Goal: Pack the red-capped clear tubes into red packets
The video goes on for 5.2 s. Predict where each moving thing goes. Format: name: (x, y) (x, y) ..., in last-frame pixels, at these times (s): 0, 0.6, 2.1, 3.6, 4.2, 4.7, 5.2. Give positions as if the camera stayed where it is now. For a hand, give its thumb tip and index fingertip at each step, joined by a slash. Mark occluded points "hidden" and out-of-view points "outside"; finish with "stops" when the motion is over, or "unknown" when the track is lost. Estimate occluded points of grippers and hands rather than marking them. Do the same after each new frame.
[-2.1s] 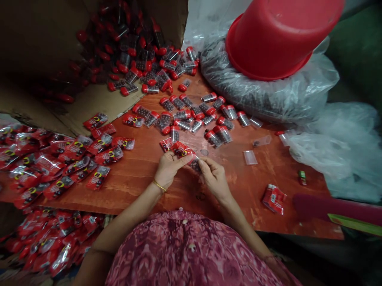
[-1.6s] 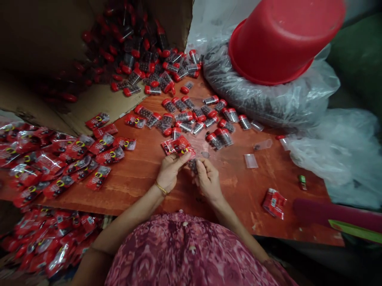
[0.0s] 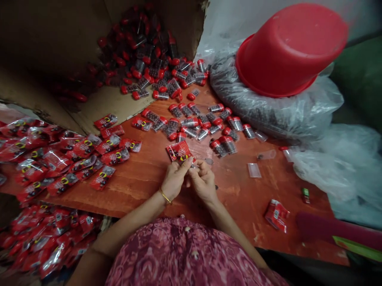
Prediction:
red printed packet: hidden (182, 161) (195, 159) (191, 163) (193, 163) (192, 161) (191, 156)
red-capped clear tube: (218, 148) (218, 146) (215, 157) (213, 157) (210, 181) (201, 175) (199, 168)
left hand: (192, 157)/(198, 165) (73, 152)/(100, 145) (195, 161)/(196, 169) (192, 159)/(188, 164) (193, 161)/(192, 162) (199, 165)/(195, 161) (199, 162)/(194, 160)
right hand: (190, 168)/(192, 167) (216, 151)/(217, 143) (201, 165)/(197, 159) (205, 163)/(206, 157) (219, 179)/(209, 181) (209, 174)/(199, 173) (209, 168)/(203, 166)

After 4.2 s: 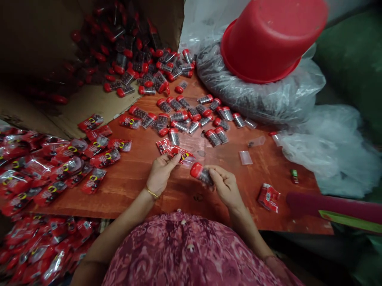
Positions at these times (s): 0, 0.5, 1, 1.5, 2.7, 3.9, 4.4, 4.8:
red printed packet: (184, 156) (182, 155) (181, 150) (175, 149) (188, 149) (121, 147) (127, 153) (127, 153)
red-capped clear tube: (202, 173) (192, 168) (190, 161) (184, 161) hidden hidden hidden hidden
left hand: (183, 154)/(182, 156) (188, 158)/(185, 155) (188, 156)/(184, 154) (185, 151)/(186, 156) (192, 156)/(196, 154) (132, 154)/(141, 156) (172, 156)/(168, 152) (172, 155)/(173, 153)
right hand: (209, 170)/(200, 173) (199, 166)/(190, 167) (199, 160)/(194, 159) (191, 161)/(188, 158) (197, 159)/(194, 152) (206, 163)/(203, 160) (209, 145)/(212, 135) (205, 150)/(206, 144)

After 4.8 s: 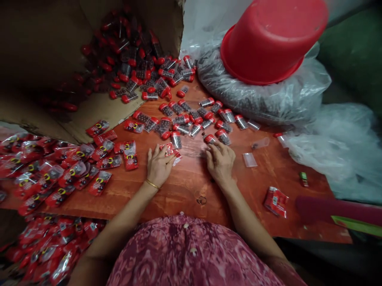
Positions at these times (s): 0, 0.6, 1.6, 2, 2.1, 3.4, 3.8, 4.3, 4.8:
red printed packet: (173, 154) (188, 156) (185, 154) (182, 153) (182, 153) (186, 154) (184, 152) (181, 150) (177, 150)
red-capped clear tube: (211, 141) (212, 141) (212, 141) (211, 143) (212, 148) (198, 174) (193, 169) (191, 159) (188, 161)
left hand: (173, 158)/(175, 155) (179, 153)/(186, 157) (187, 155)/(185, 160) (179, 148)/(177, 152) (180, 149)/(177, 153) (193, 161)/(189, 159) (193, 159)/(190, 158) stops
right hand: (207, 152)/(207, 146) (192, 156)/(185, 157) (188, 158)/(182, 162) (213, 149)/(214, 142) (213, 152)/(211, 147) (200, 174)/(194, 176) (197, 168)/(192, 170) (192, 161)/(194, 162) (189, 163)/(192, 162)

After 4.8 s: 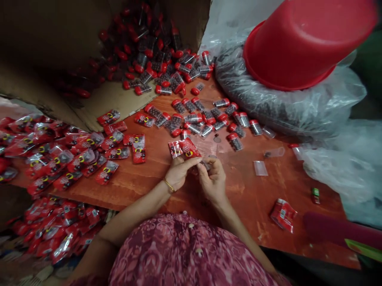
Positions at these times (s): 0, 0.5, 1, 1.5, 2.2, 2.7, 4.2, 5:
red printed packet: (189, 149) (181, 154) hidden hidden hidden hidden hidden hidden
red printed packet: hidden hidden (178, 151) (178, 151) (181, 157) (188, 151) (194, 161) (190, 152)
red-capped clear tube: (235, 142) (235, 142) (220, 149) (214, 158) (211, 161) (217, 159) (211, 178) (201, 169)
left hand: (203, 158)/(201, 156) (194, 164)/(194, 163) (152, 142)/(154, 140) (178, 156)/(178, 150) (181, 156)/(181, 154) (187, 160)/(184, 148) (195, 159)/(192, 160) (198, 159)/(199, 163)
right hand: (200, 164)/(203, 163) (185, 168)/(192, 168) (219, 151)/(217, 143) (210, 164)/(213, 154) (202, 166)/(200, 161) (194, 159)/(190, 162) (212, 182)/(208, 183) (198, 173)/(195, 173)

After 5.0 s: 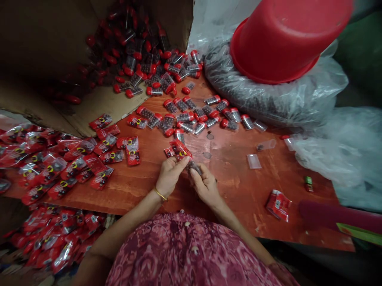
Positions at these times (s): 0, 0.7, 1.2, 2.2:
red printed packet: (182, 151) (181, 146) (181, 144) (205, 158)
red-capped clear tube: (193, 166) (190, 163) (188, 156) hidden
left hand: (190, 157)/(192, 161) (197, 158)/(196, 160) (192, 156)/(193, 156) (195, 167)/(198, 157)
right hand: (191, 170)/(189, 171) (189, 168)/(186, 169) (189, 165)/(184, 162) (201, 165)/(198, 165)

